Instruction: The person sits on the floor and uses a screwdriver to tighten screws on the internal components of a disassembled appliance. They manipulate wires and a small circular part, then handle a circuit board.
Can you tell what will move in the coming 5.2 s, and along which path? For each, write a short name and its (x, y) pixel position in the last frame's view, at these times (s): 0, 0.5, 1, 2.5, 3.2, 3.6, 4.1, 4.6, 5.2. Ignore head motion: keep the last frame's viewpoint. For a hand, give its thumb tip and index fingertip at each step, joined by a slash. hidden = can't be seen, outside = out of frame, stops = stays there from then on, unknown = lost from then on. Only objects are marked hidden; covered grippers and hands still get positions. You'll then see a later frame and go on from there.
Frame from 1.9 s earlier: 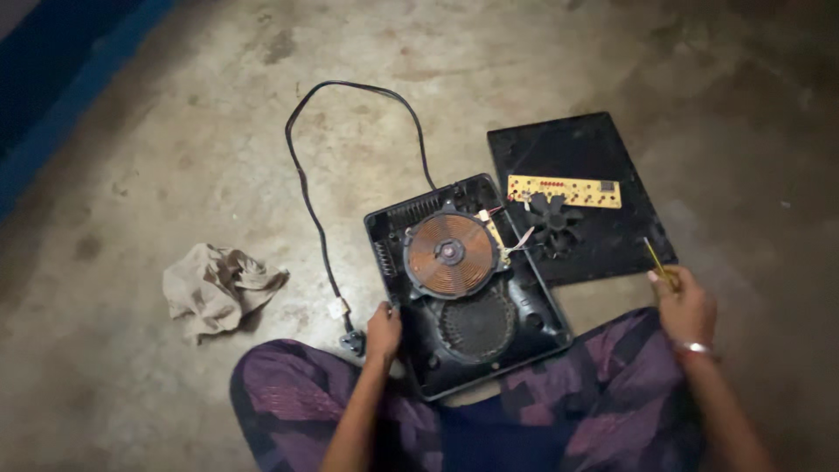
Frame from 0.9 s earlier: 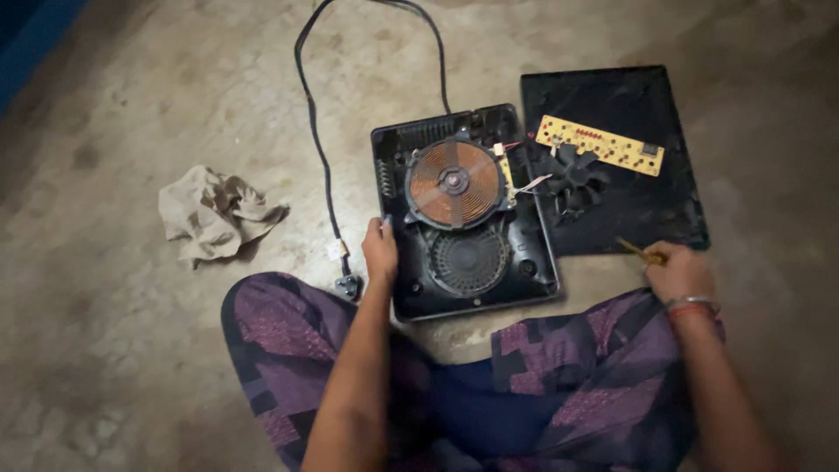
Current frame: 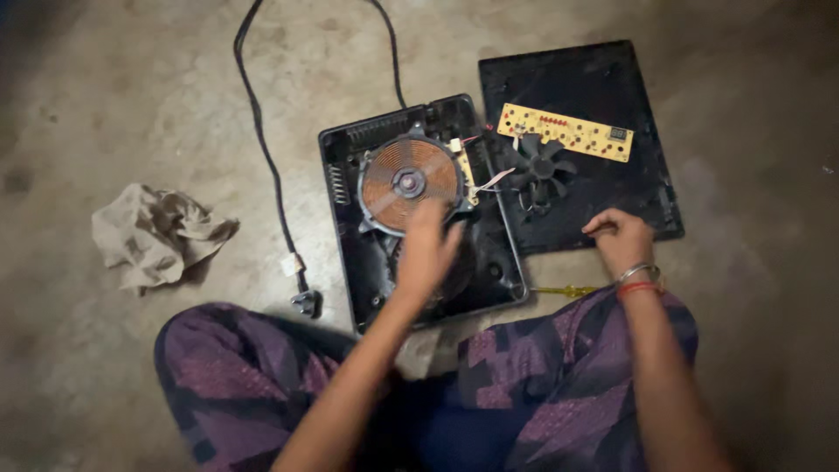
black cooling fan: (541, 169) (545, 172) (559, 208) (446, 274) (417, 278) (397, 280) (422, 275) (440, 269) (431, 266)
left hand: (459, 225)/(448, 203) (536, 174)/(536, 145) (531, 221)/(561, 175) (411, 266)/(410, 247) (379, 275)/(380, 259) (358, 284)/(356, 266) (383, 276)/(381, 262) (408, 269)/(399, 258) (394, 292)/(383, 268)
right hand: (601, 230)/(589, 227) (596, 223)/(587, 220) (578, 225)/(575, 198) (477, 242)/(476, 229) (471, 248)/(468, 240) (475, 254)/(468, 245) (502, 257)/(495, 249) (486, 257)/(487, 249) (483, 257)/(492, 246)

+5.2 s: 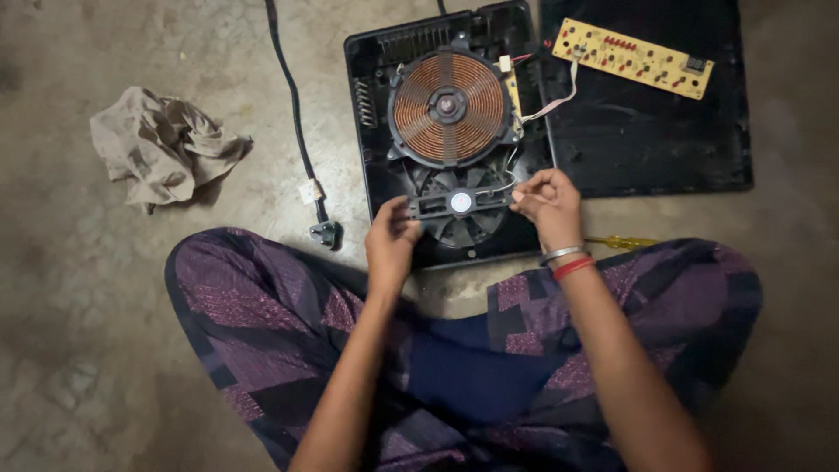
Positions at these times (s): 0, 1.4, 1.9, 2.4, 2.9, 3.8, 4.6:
crumpled beige cloth: (164, 147) (164, 147) (164, 147) (164, 147) (164, 147) (186, 139) (89, 195)
left hand: (418, 228)/(406, 201) (410, 220)/(409, 194) (410, 223)/(409, 196) (412, 223)/(414, 200) (406, 222)/(399, 198) (209, 159)/(183, 135) (89, 179)/(50, 169)
right hand: (519, 196)/(531, 183) (519, 195)/(525, 188) (527, 199)/(525, 191) (525, 194)/(523, 193) (537, 201)/(536, 193) (364, 188)/(367, 160) (396, 181)/(400, 151)

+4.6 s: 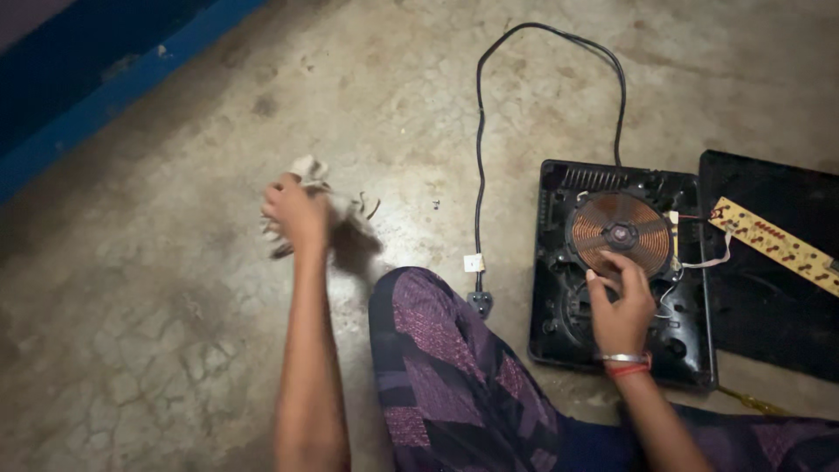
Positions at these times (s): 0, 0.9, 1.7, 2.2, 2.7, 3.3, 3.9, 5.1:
crumpled beige cloth: (315, 206) (326, 225) stops
small metal screw: (437, 205) (437, 205) (437, 205) hidden hidden hidden (651, 359) hidden
left hand: (316, 194)/(295, 178) (430, 206)/(430, 205) (423, 200)/(418, 208) (439, 203)/(432, 204) (501, 284)/(508, 286) (618, 352)/(621, 347) (636, 353)/(648, 341) (639, 365)/(643, 357)
right hand: (591, 276)/(604, 254) (664, 324)/(678, 307) (730, 351)/(737, 343) (725, 345)/(730, 330) (773, 342)/(758, 321) (761, 335)/(749, 315) (762, 334)/(745, 313) (669, 367)/(669, 360)

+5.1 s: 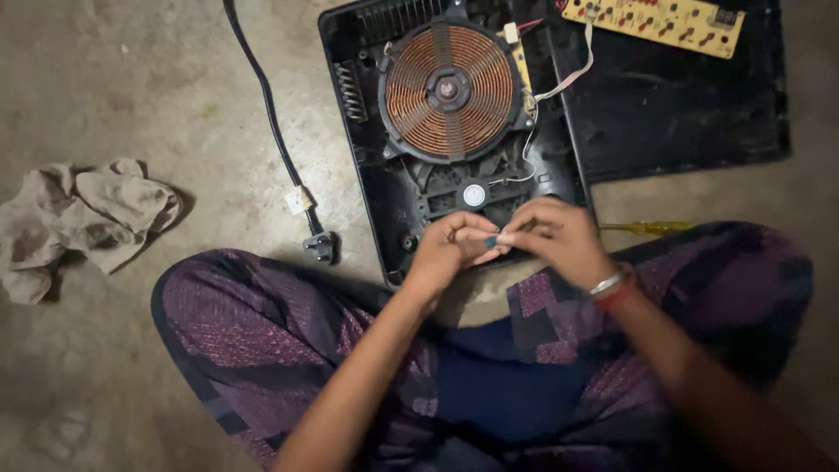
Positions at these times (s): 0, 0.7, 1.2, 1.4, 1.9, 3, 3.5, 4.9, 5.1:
small metal screw: (502, 239) (538, 180) (539, 180) (538, 180) (540, 187) (532, 168) (536, 168) (528, 185) (527, 186)
left hand: (488, 241)/(492, 230) (488, 233)/(498, 219) (445, 198)/(450, 195) (402, 179)/(406, 179) (403, 186)/(409, 168) (391, 167)/(407, 165) (393, 169)/(389, 164) (389, 170)/(396, 157) (388, 168)/(396, 155)
right hand: (509, 237)/(509, 229) (546, 192)/(546, 176) (549, 188)/(544, 174) (548, 185)/(547, 176) (547, 186)/(549, 177) (536, 172)/(537, 157) (542, 173)/(541, 158) (535, 186)/(540, 174) (532, 187)/(538, 177)

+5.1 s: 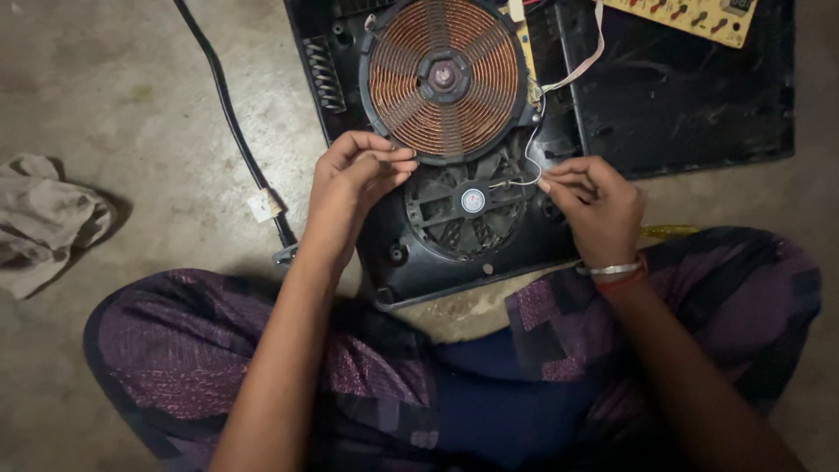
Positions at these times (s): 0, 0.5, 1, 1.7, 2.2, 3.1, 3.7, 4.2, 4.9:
small metal screw: hidden hidden hidden hidden (446, 179) (442, 200) (417, 201) stops
left hand: (378, 160)/(387, 144) (378, 160)/(387, 144) (379, 155)/(387, 141) (404, 161)/(419, 142) (440, 190)/(442, 146) (346, 163)/(357, 138) (344, 153)/(348, 127) stops
right hand: (546, 181)/(554, 169) (540, 183)/(550, 175) (545, 185)/(552, 173) (547, 190)/(556, 169) (449, 185)/(448, 184) (444, 208)/(442, 193) (420, 207)/(416, 193) stops

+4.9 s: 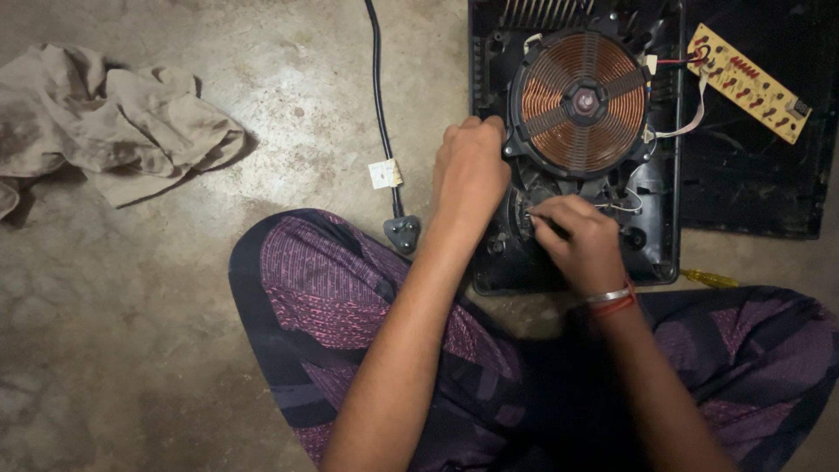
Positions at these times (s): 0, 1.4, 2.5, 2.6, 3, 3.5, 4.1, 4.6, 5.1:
yellow screwdriver: (705, 278) (705, 278) (705, 278) (705, 278) (783, 240) (793, 213) (763, 216) stops
left hand: (487, 159)/(496, 139) (488, 155)/(496, 140) (554, 222)/(562, 192) (581, 238)/(591, 210) (628, 233)/(655, 202) (621, 220)/(640, 198) (615, 220)/(627, 201) stops
right hand: (537, 220)/(536, 206) (535, 220)/(535, 206) (691, 273)/(693, 251) (678, 273)/(676, 255) (754, 245)/(764, 238) (760, 200)/(758, 193) (727, 205)/(730, 195) stops

